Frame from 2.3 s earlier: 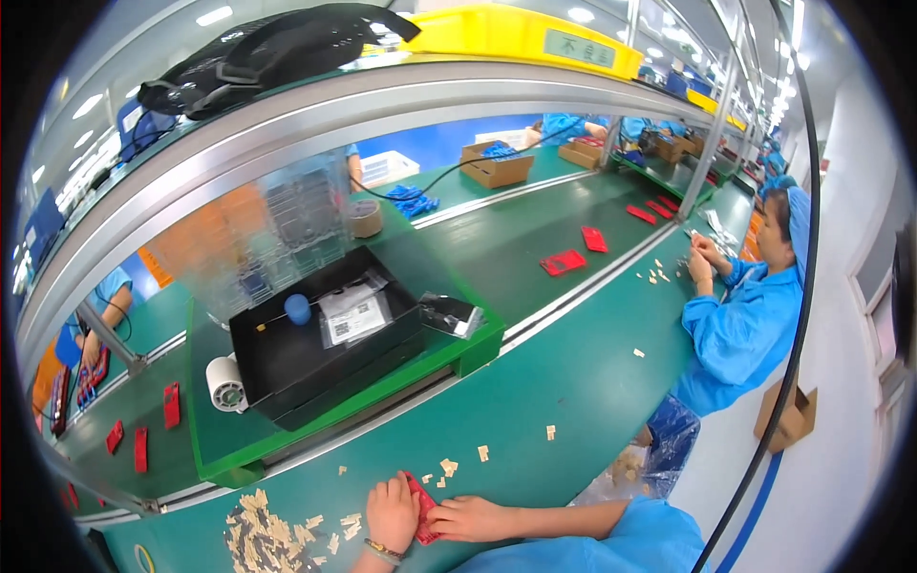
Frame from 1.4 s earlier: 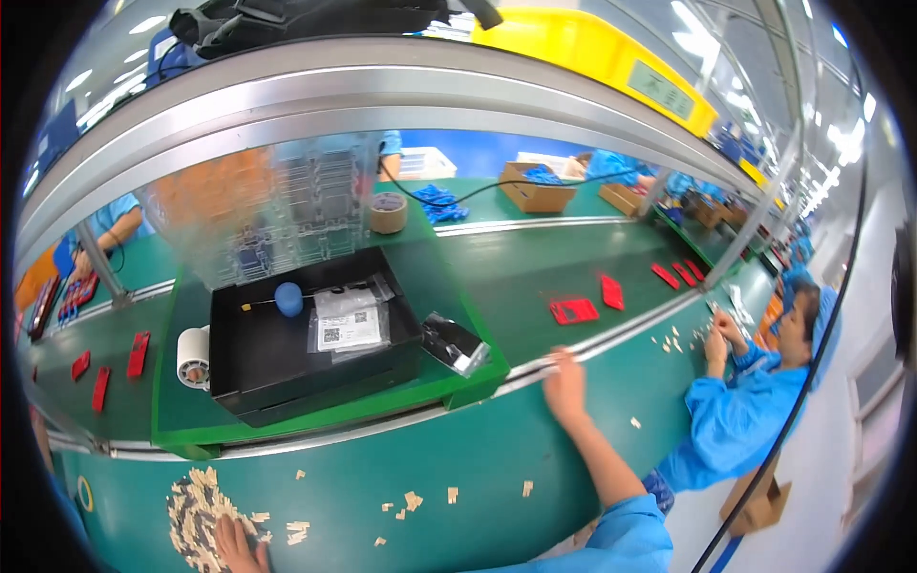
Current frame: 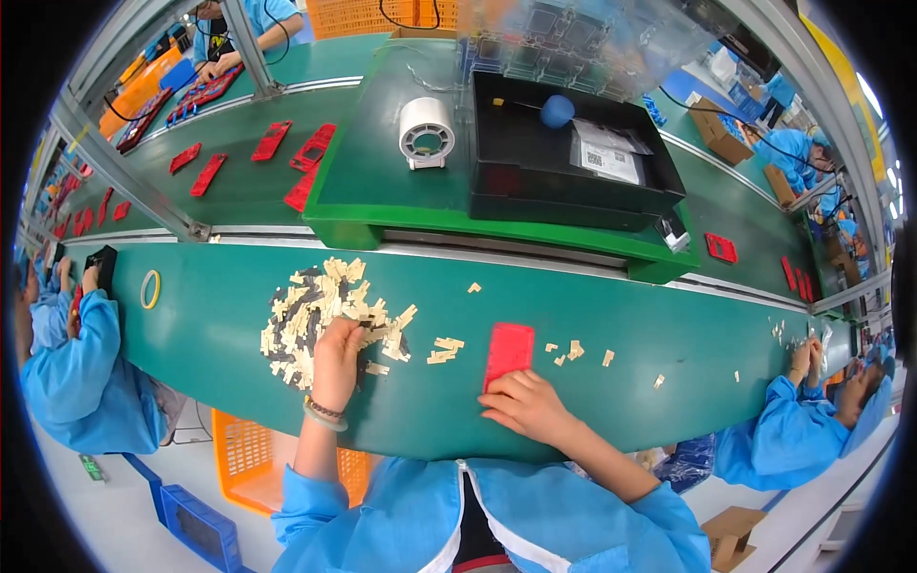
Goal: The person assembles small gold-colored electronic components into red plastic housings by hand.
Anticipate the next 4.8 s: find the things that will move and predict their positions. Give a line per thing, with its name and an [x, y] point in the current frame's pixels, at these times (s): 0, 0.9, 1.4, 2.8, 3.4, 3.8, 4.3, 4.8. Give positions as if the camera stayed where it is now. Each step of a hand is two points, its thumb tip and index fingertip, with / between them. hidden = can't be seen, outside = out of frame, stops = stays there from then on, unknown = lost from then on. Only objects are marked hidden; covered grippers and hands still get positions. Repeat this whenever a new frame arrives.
small black strip with gold backing: [358, 328] [474, 346] [493, 348] [526, 355] [549, 336] [546, 339] [517, 328] [503, 332]
left hand: [361, 329]/[357, 330] [457, 350]/[460, 339] [482, 365]/[489, 369] [502, 372]/[517, 357] [129, 259]/[147, 190] [97, 322]/[94, 282] [504, 377]/[507, 343] [507, 372]/[505, 342]
right hand: [491, 410]/[485, 395] [465, 350]/[462, 338] [498, 358]/[502, 350] [531, 378]/[540, 358] [554, 347]/[562, 339] [550, 348]/[556, 340] [522, 329]/[525, 328] [510, 329]/[513, 331]

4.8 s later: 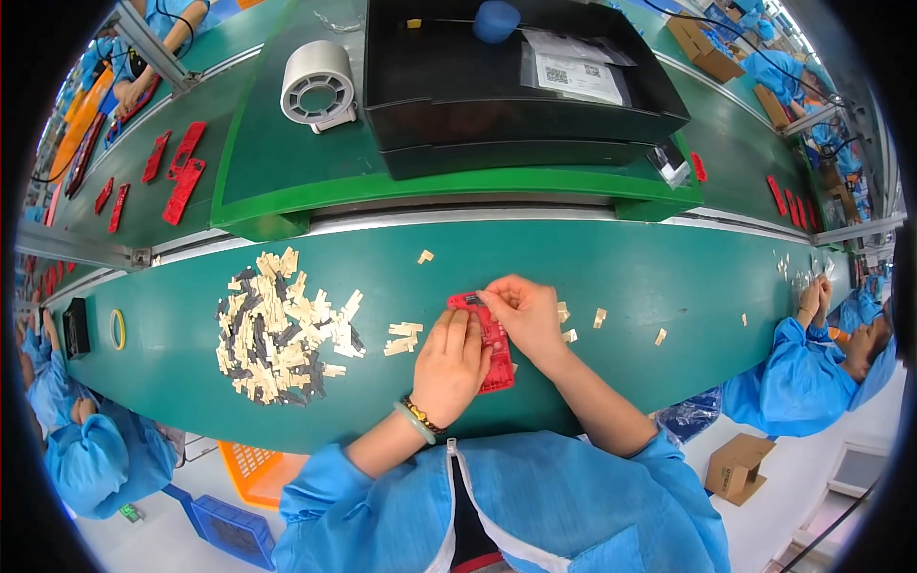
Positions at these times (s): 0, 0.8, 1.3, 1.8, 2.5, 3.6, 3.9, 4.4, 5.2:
red plastic housing: [486, 341] [489, 345] [485, 338] [477, 339] [462, 195] stops
bunch of gold backing scraps: [565, 318] [565, 318] [565, 318] [565, 318] [565, 318] [716, 304] [734, 323] stops
left hand: [484, 347]/[476, 315] [484, 348]/[477, 315] [485, 340]/[482, 299] [467, 321]/[468, 290] [522, 368]/[527, 312] [366, 383]/[340, 340] [402, 380]/[401, 381] [473, 263]/[501, 232] [486, 243]/[492, 199]
right hand: [481, 295]/[486, 296] [482, 297]/[487, 293] [495, 350]/[496, 333] [481, 386]/[475, 372] [659, 201]/[660, 183] [658, 282]/[678, 258] [645, 290]/[653, 287] [592, 256]/[600, 263] [474, 53]/[472, 20]

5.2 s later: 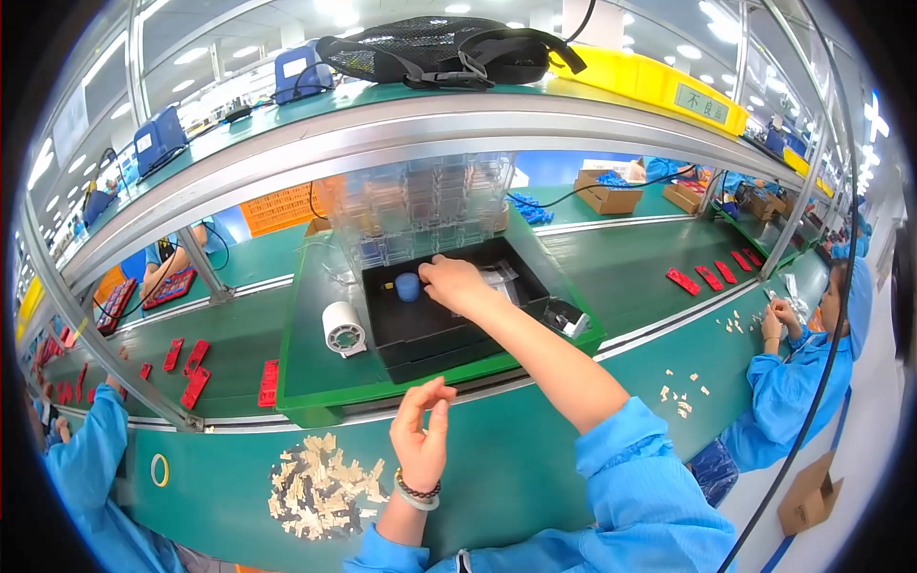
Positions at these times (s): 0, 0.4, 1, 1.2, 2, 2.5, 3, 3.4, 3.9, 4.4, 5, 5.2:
small blue jar: [408, 288] [389, 283] [440, 427] [442, 426] [435, 432] [419, 426] [426, 429] [442, 428] [492, 428] [475, 423] [429, 310] [381, 296]
blue jar lid: [407, 282] [423, 337] [453, 426] [469, 416] [467, 460] [530, 415] [528, 413] [526, 411] [524, 409] [485, 417] [431, 303] [382, 300]
left hand: [444, 405]/[441, 383] [410, 404]/[396, 375] [417, 421]/[430, 409] [415, 393]/[446, 407] [411, 416]/[428, 414] [400, 416]/[413, 408] [402, 417]/[418, 411] [410, 407]/[437, 409] [459, 402]/[490, 416] [483, 420]/[478, 414] [476, 423]/[433, 384] [356, 419]/[363, 367]
right hand: [427, 296]/[421, 273] [383, 300]/[386, 274] [429, 427]/[441, 409] [455, 443]/[452, 415] [458, 480]/[443, 431] [541, 395]/[504, 385] [557, 328]/[568, 316] [573, 331]/[574, 321] [520, 415]/[509, 373] [475, 429]/[458, 396] [428, 322]/[436, 264] [401, 437]/[381, 386]

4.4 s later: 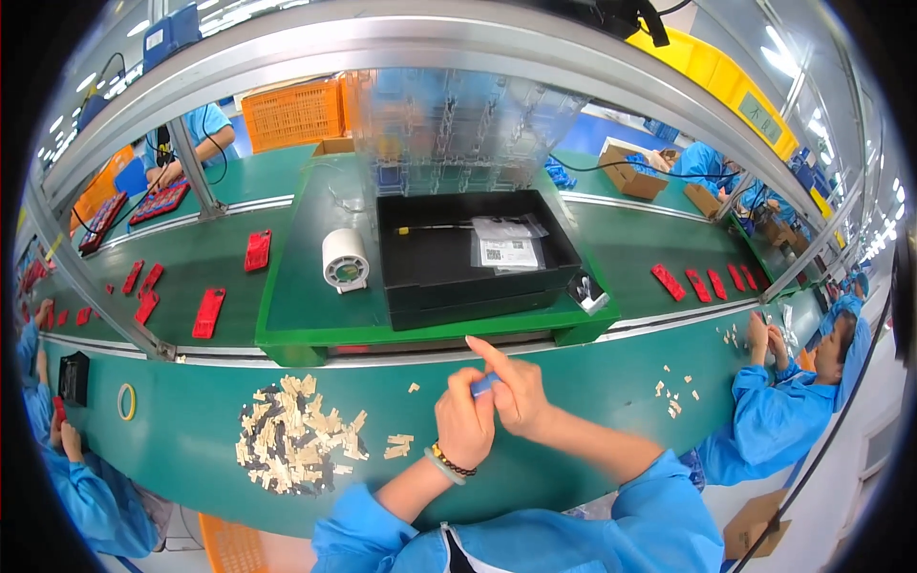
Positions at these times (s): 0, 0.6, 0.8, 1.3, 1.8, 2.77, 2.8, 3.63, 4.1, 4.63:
small blue jar: [479, 387] [449, 252] [397, 227] stops
blue jar lid: [490, 381] [453, 244] [397, 232] stops
left hand: [489, 385]/[483, 376] [485, 389]/[447, 339] [351, 369]/[365, 306] [472, 426]/[461, 415] [401, 397]/[472, 374] [562, 502]/[578, 475] [560, 491]/[571, 460] [548, 458]/[520, 453] [579, 488]/[547, 450] [527, 511]/[540, 469]
right hand: [479, 394]/[464, 353] [448, 265]/[471, 201] [399, 395]/[384, 332] [418, 460]/[415, 450] [419, 534]/[387, 457] [435, 416]/[397, 412] [429, 413]/[397, 394] [481, 490]/[483, 482] [449, 476]/[416, 459] [530, 514]/[502, 489]

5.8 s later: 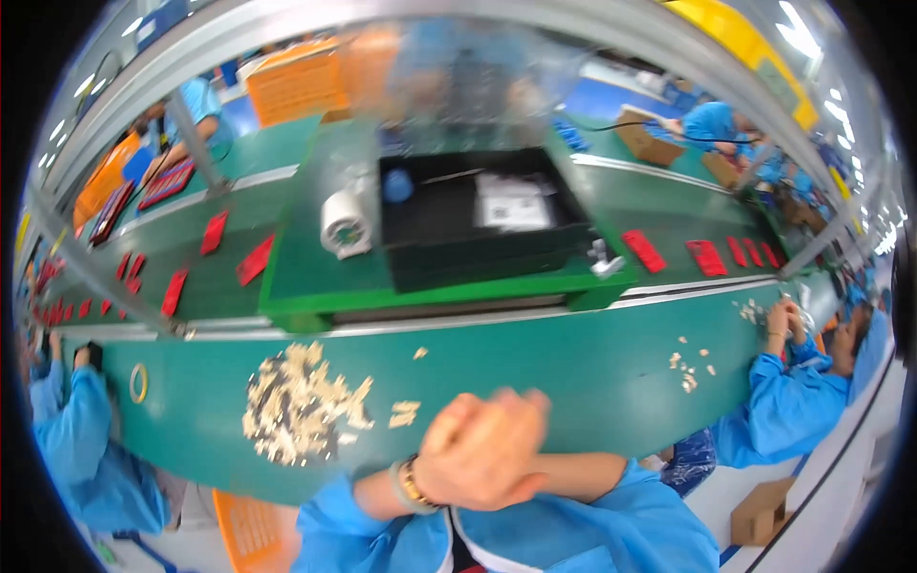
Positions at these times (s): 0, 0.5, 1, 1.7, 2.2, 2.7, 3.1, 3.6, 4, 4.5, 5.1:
red plastic housing: [643, 251] [643, 251] [643, 251] [643, 251] [638, 264] [503, 403] [488, 409] stops
small black strip with gold backing: hidden hidden hidden hidden [396, 412] [415, 395] [441, 404] [455, 416] [462, 429] [490, 436] [491, 403]
left hand: [534, 453]/[528, 424] [486, 451]/[528, 456] [465, 463]/[484, 417] [391, 423]/[387, 384] [398, 429]/[394, 424] [413, 405]/[413, 397] [439, 411]/[440, 408] [452, 434]/[451, 427] [457, 432]/[457, 425] [475, 457]/[482, 446] [469, 427]/[480, 399]
right hand: [473, 439]/[443, 448] [458, 502]/[480, 483] [471, 516]/[407, 432] [624, 339]/[625, 323] [637, 290]/[634, 281] [485, 452]/[480, 443] [449, 417]/[447, 401] [465, 423]/[464, 414] [469, 432]/[463, 422] [502, 442]/[508, 429] [536, 427]/[533, 408]

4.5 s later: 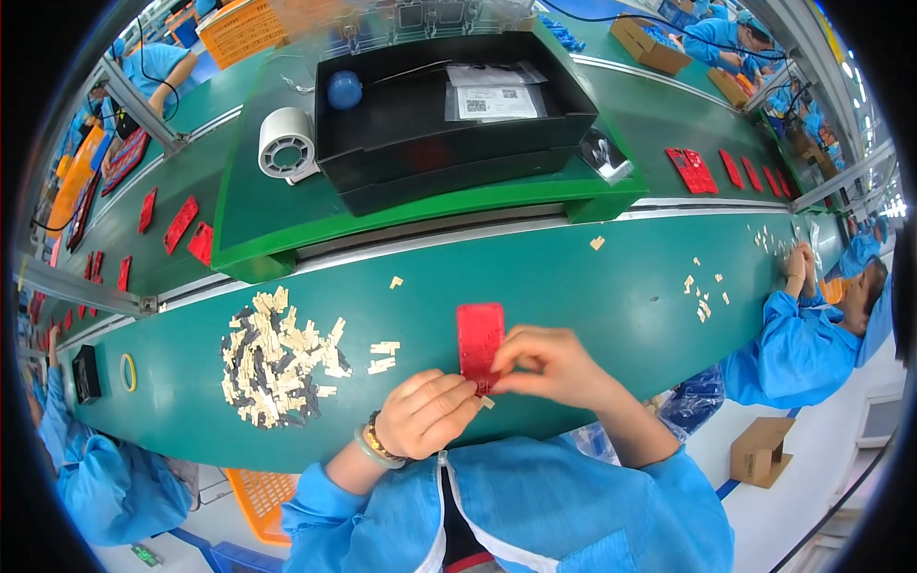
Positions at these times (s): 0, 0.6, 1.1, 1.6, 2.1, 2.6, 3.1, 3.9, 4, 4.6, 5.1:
red plastic housing: hidden hidden hidden hidden hidden hidden [191, 386] [189, 392] [196, 371] [480, 378] [460, 385]
small black strip with gold backing: [484, 381] [485, 336] [485, 307] [478, 310] [478, 311] [478, 312] hidden hidden hidden hidden hidden
small black strip with gold backing: hidden hidden hidden hidden hidden hidden [388, 345] [388, 345] [388, 345] [391, 348] [430, 322]
left hand: [467, 408]/[474, 397] [460, 367]/[471, 334] [492, 365]/[486, 333] [495, 363]/[485, 332] [494, 362]/[485, 333] [493, 365]/[486, 333] [493, 340]/[491, 306] [201, 417]/[186, 392] [210, 397]/[192, 372] [394, 349]/[391, 341] [422, 323]/[424, 309]
right hand: [499, 387]/[506, 372] [538, 363]/[535, 340] [491, 306]/[495, 312] [485, 307]/[488, 311] [485, 307]/[490, 308] [492, 320]/[494, 308] [507, 366]/[508, 349] [451, 300]/[432, 274] [423, 349]/[405, 336] [486, 398]/[470, 360] [429, 359]/[432, 310]

